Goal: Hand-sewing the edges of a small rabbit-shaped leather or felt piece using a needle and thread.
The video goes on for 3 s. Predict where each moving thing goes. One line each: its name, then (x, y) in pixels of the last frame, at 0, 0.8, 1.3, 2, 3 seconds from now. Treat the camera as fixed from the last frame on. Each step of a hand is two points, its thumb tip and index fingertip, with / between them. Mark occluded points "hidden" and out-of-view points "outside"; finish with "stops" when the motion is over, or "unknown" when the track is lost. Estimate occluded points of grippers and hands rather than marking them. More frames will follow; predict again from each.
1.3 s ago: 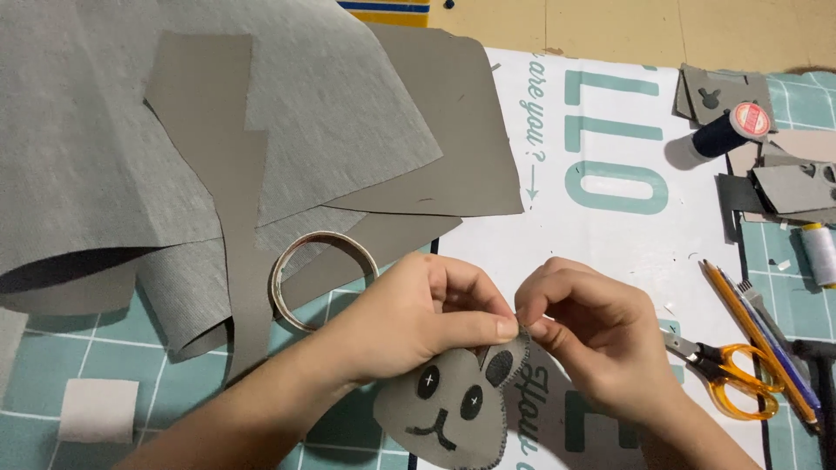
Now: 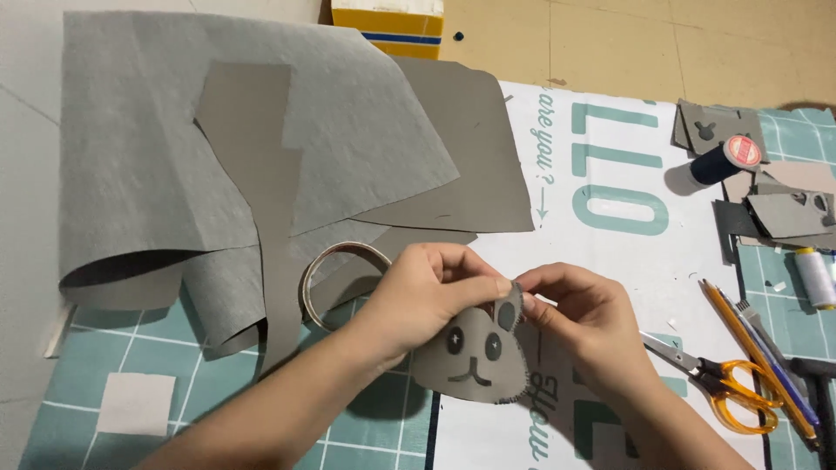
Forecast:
gray rabbit-shaped leather piece: (473, 355) (477, 358) (471, 362) (469, 351) (480, 371)
sewing needle with dark thread: (517, 287) (513, 287) (498, 288) (504, 280) (524, 296)
left hand: (508, 285)/(500, 289) (507, 295)/(496, 307) (494, 307)/(492, 306) (499, 290)/(494, 290) (517, 318)/(499, 318)
right hand: (520, 299)/(514, 290) (513, 293)/(513, 300) (511, 306)/(503, 295) (519, 283)/(512, 264) (532, 292)/(547, 299)

